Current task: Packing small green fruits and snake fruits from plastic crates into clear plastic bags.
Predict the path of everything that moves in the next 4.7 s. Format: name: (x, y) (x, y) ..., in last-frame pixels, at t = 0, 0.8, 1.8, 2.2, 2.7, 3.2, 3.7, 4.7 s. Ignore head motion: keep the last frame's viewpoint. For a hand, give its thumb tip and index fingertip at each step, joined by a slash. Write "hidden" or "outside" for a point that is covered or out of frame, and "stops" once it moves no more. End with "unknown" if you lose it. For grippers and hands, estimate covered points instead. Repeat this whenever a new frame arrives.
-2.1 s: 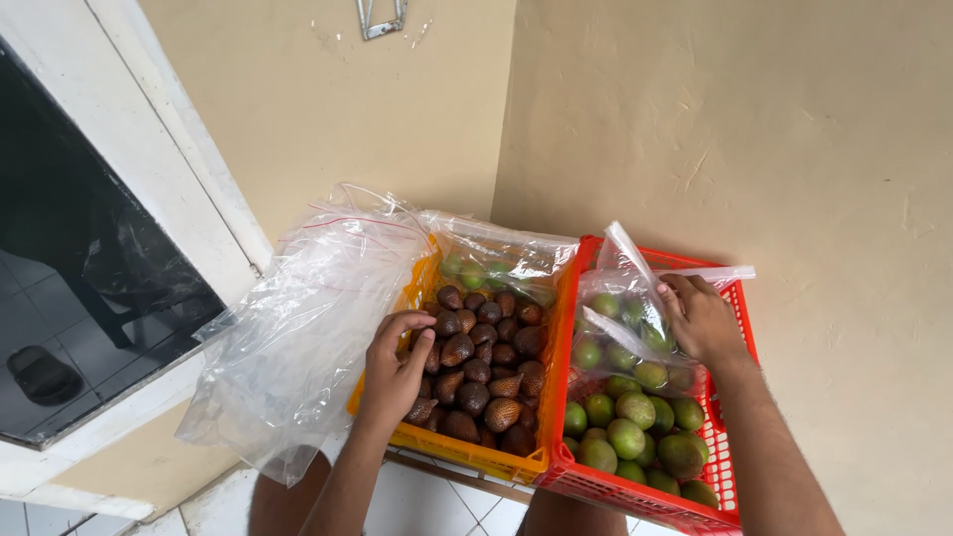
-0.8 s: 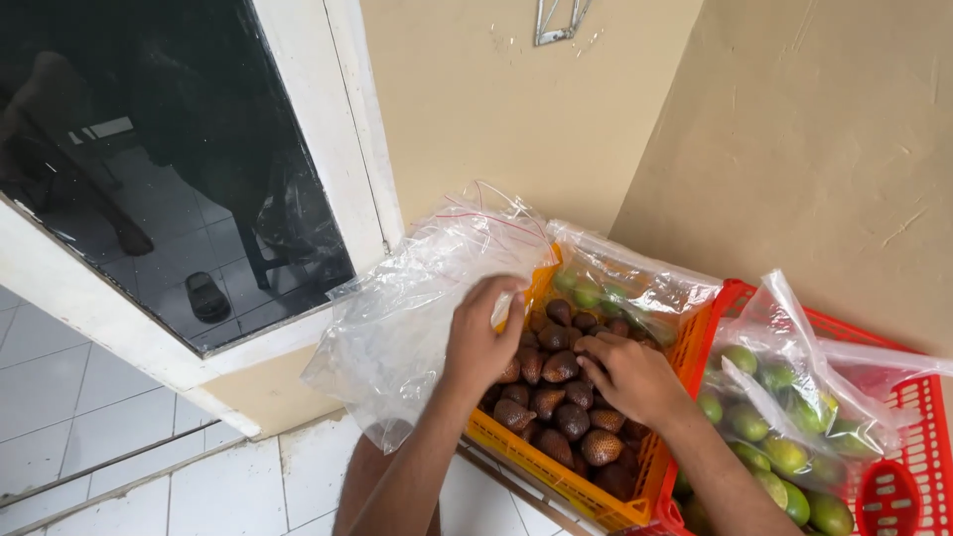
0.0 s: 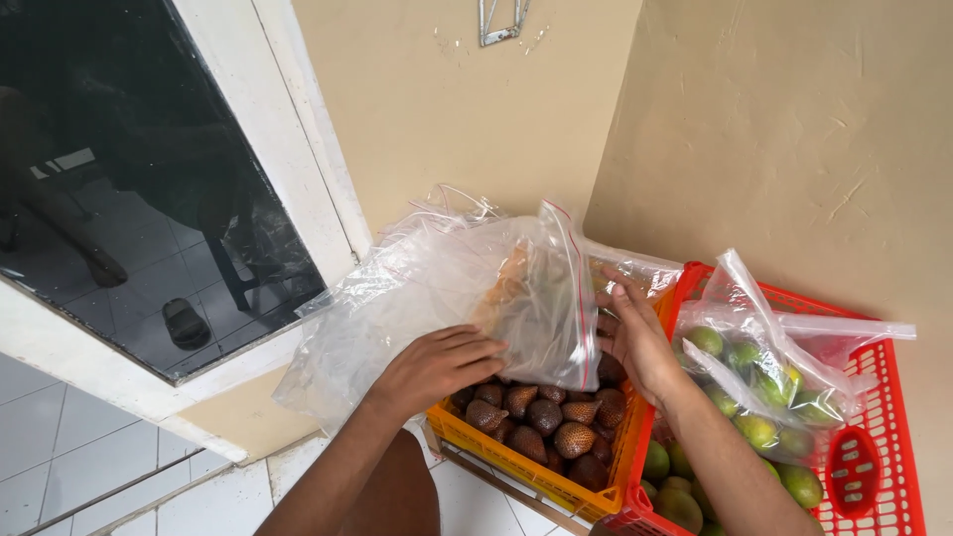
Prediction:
empty clear zip bag with red seal line: (514, 295) (544, 282) (584, 310) (590, 322) stops
left hand: (485, 364)/(504, 359) (560, 412)/(561, 383) (481, 357)/(489, 328) (504, 357)/(490, 335) (509, 359)/(500, 343) (501, 360)/(495, 346) (494, 354)/(491, 328) (503, 358)/(497, 345)
right hand: (620, 284)/(603, 269) (591, 311)/(594, 287) (654, 398)/(659, 372) (675, 418)/(674, 424) (684, 428)/(697, 423) (692, 423)/(706, 397) (678, 434)/(700, 405) (713, 429)/(717, 414)

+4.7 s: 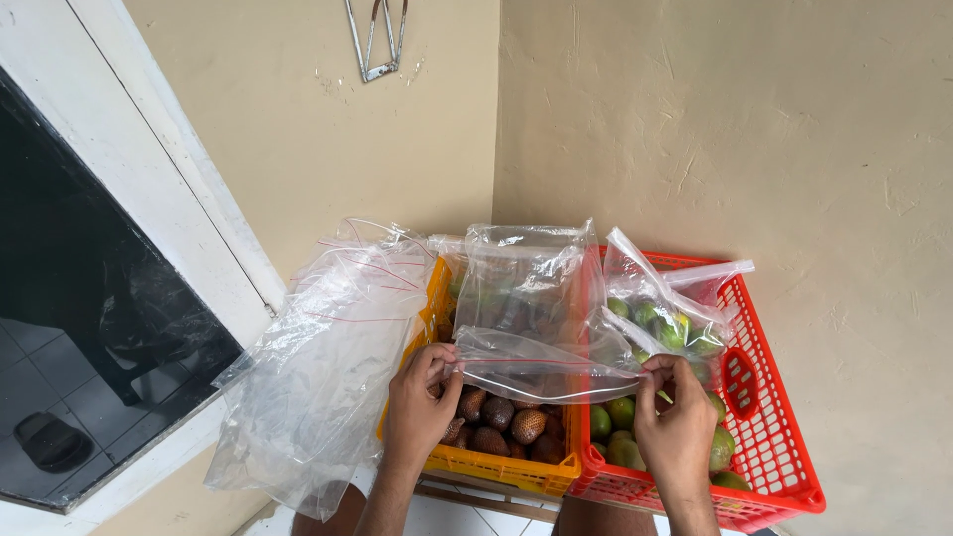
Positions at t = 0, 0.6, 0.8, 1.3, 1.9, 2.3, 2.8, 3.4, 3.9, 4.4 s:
empty clear zip bag with red seal line: (529, 316) (515, 359) (520, 366) (518, 369) (531, 369) (543, 360) (547, 368) (534, 350) stops
left hand: (459, 373)/(451, 363) (432, 387)/(444, 390) (430, 373)/(436, 374) (420, 367)/(433, 378) (430, 372)/(442, 364) (444, 361)/(457, 344) (468, 381)/(475, 372) (472, 384)/(452, 361) (450, 374)/(449, 369) (478, 387)/(457, 358)
right hand: (647, 383)/(647, 370) (644, 392)/(626, 381) (643, 389)/(628, 381) (640, 383)/(625, 380) (641, 398)/(647, 378) (648, 390)/(627, 381) (623, 388)/(611, 372) (607, 404)/(624, 353) (616, 417)/(605, 376) (598, 415)/(616, 367)

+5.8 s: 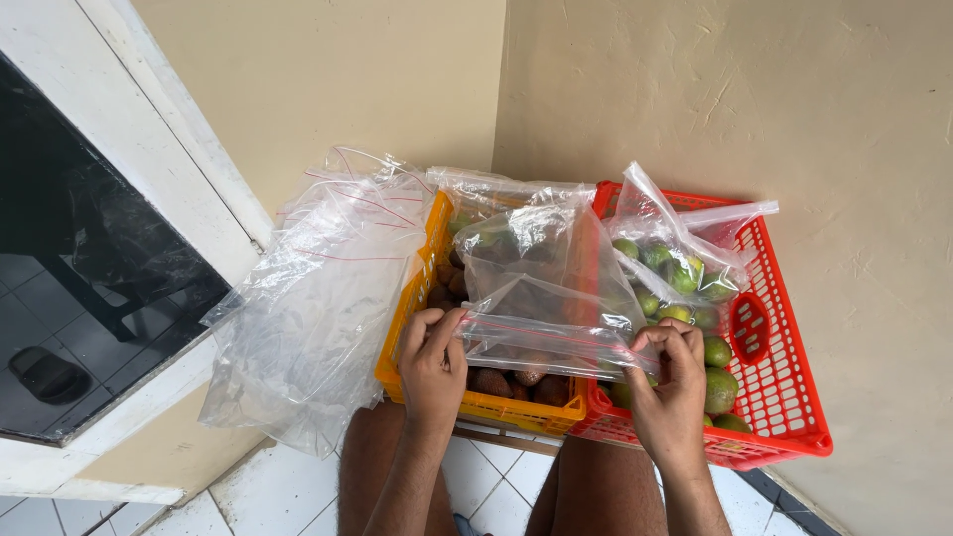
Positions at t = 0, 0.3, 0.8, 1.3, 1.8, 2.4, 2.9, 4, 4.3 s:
empty clear zip bag with red seal line: (543, 298) (548, 295) (550, 294) (547, 294) (538, 295) (522, 317) (513, 345) (513, 344) (526, 336)
left hand: (452, 335)/(463, 312) (458, 332)/(464, 318) (458, 334)/(469, 302) (459, 328)/(459, 315) (467, 332)/(445, 316) (447, 376)/(448, 355) (412, 335)/(423, 318) (434, 377)/(437, 335) (460, 365)/(443, 334)
right hand: (618, 361)/(632, 349) (621, 355)/(633, 350) (638, 359)/(628, 339) (639, 347)/(633, 333) (614, 353)/(622, 324) (620, 376)/(619, 347) (641, 354)/(651, 331) (601, 382)/(593, 334) (633, 359)/(617, 327)

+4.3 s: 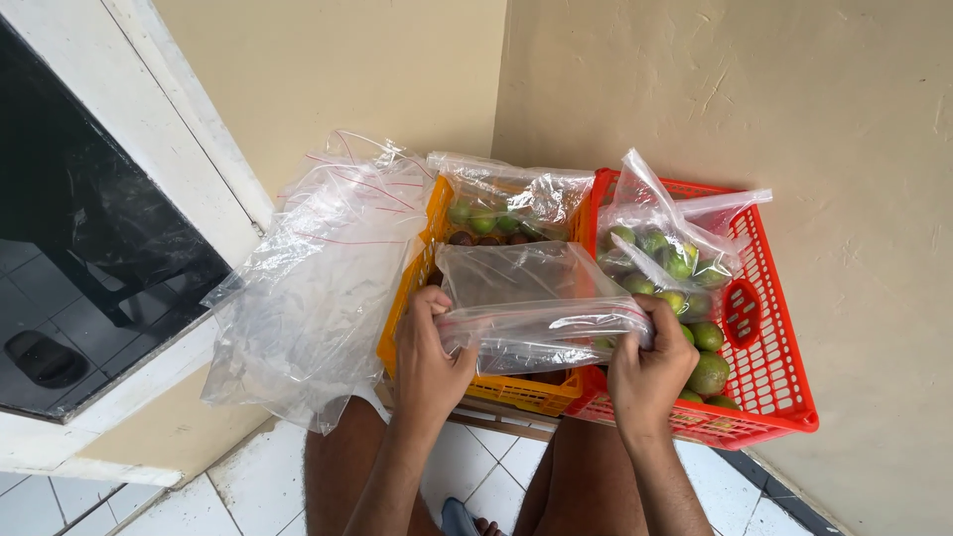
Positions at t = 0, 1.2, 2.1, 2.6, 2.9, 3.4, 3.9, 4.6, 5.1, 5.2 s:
empty clear zip bag with red seal line: (532, 310) (519, 315) (519, 352) (539, 322) (558, 284) (541, 302) (524, 343) (535, 340) (562, 318) (562, 313)
left hand: (466, 337)/(450, 305) (450, 370)/(439, 348) (405, 305)/(431, 303) (453, 298)/(459, 322) (472, 312)/(448, 329) (449, 318)/(443, 304) (431, 323)/(440, 308) (399, 284)/(424, 288) (458, 326)/(461, 310) (452, 322)/(462, 304)
right hand: (635, 333)/(621, 302) (629, 349)/(624, 321) (633, 349)/(609, 328) (596, 389)/(618, 343) (648, 331)/(636, 300) (632, 349)/(631, 313) (636, 344)/(629, 312) (652, 323)/(627, 321) (683, 314)/(680, 318) (692, 310)/(688, 315)

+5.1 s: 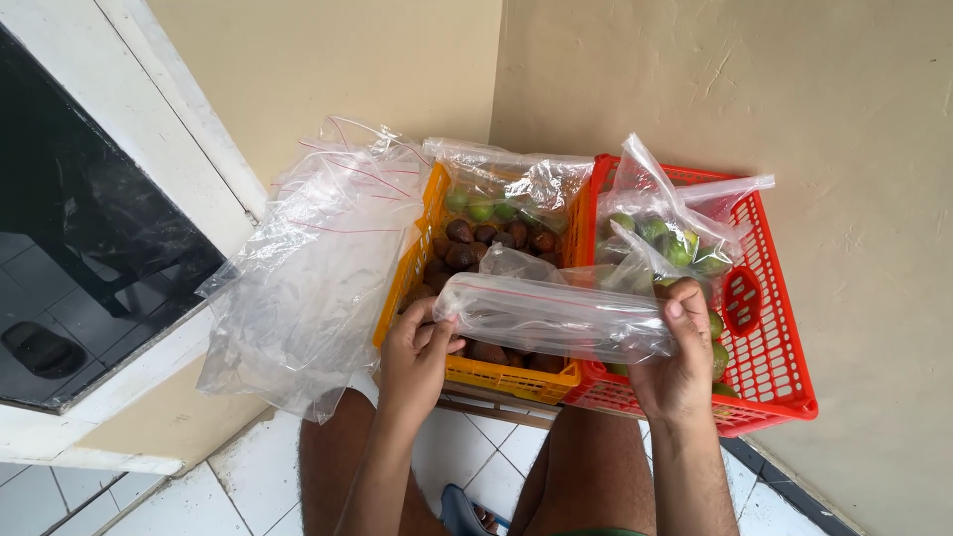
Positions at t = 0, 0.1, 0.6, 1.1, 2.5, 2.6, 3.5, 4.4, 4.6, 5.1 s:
empty clear zip bag with red seal line: (554, 310) (554, 305) (534, 314) (549, 312) (552, 324) (558, 327) (530, 296) (514, 282) (513, 285) (507, 259)
left hand: (450, 319)/(454, 303) (445, 315)/(455, 297) (414, 303)/(447, 285) (458, 333)/(443, 292) (464, 293)/(471, 288) (473, 294)/(478, 289) (437, 267)/(433, 258) (464, 307)/(467, 250) (465, 286)/(471, 246) (442, 273)/(462, 222)
right hand: (675, 305)/(672, 309) (684, 301)/(680, 306) (589, 346)/(631, 298) (632, 303)/(627, 286) (646, 312)/(632, 266) (649, 305)/(638, 277) (632, 307)/(626, 290) (553, 321)/(569, 252) (562, 291)/(541, 271) (551, 275)/(537, 243)

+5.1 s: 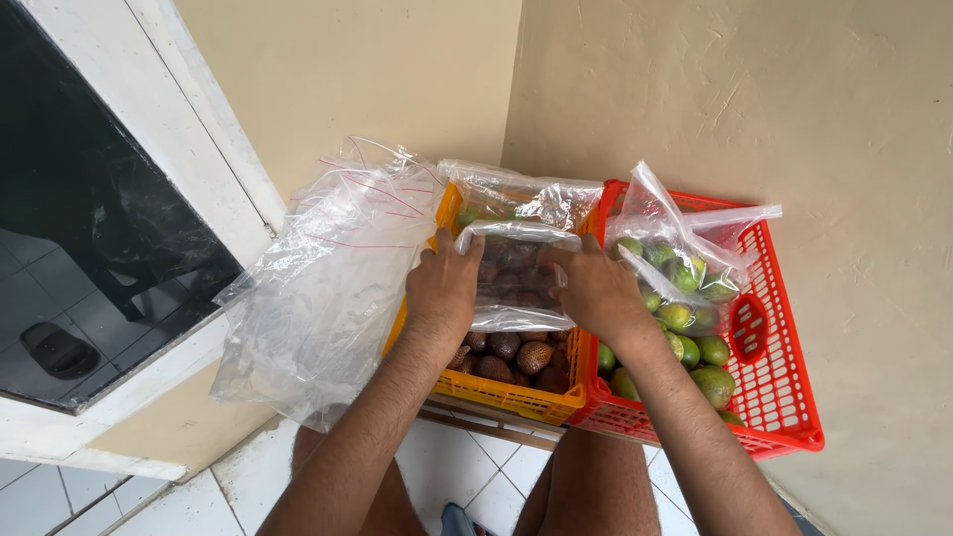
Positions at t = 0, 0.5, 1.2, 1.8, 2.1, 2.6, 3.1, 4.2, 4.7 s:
empty clear zip bag with red seal line: (515, 277) (511, 256) (496, 237) (505, 242) (487, 246) (487, 259) (497, 268) (478, 267) (506, 271)
left hand: (451, 289)/(473, 239) (466, 279)/(464, 237) (402, 252)/(405, 239) (421, 268)/(421, 255) (397, 266)/(408, 248) (396, 267)/(392, 250) (415, 254)/(429, 273) (388, 271)/(395, 248) (443, 275)/(453, 281)
right hand: (559, 294)/(545, 262) (554, 272)/(557, 220) (568, 243)/(602, 196) (586, 241)/(583, 223) (564, 256)/(568, 232) (554, 263)/(562, 259) (572, 250)/(560, 249) (574, 265)/(554, 259) (574, 267)/(572, 244)

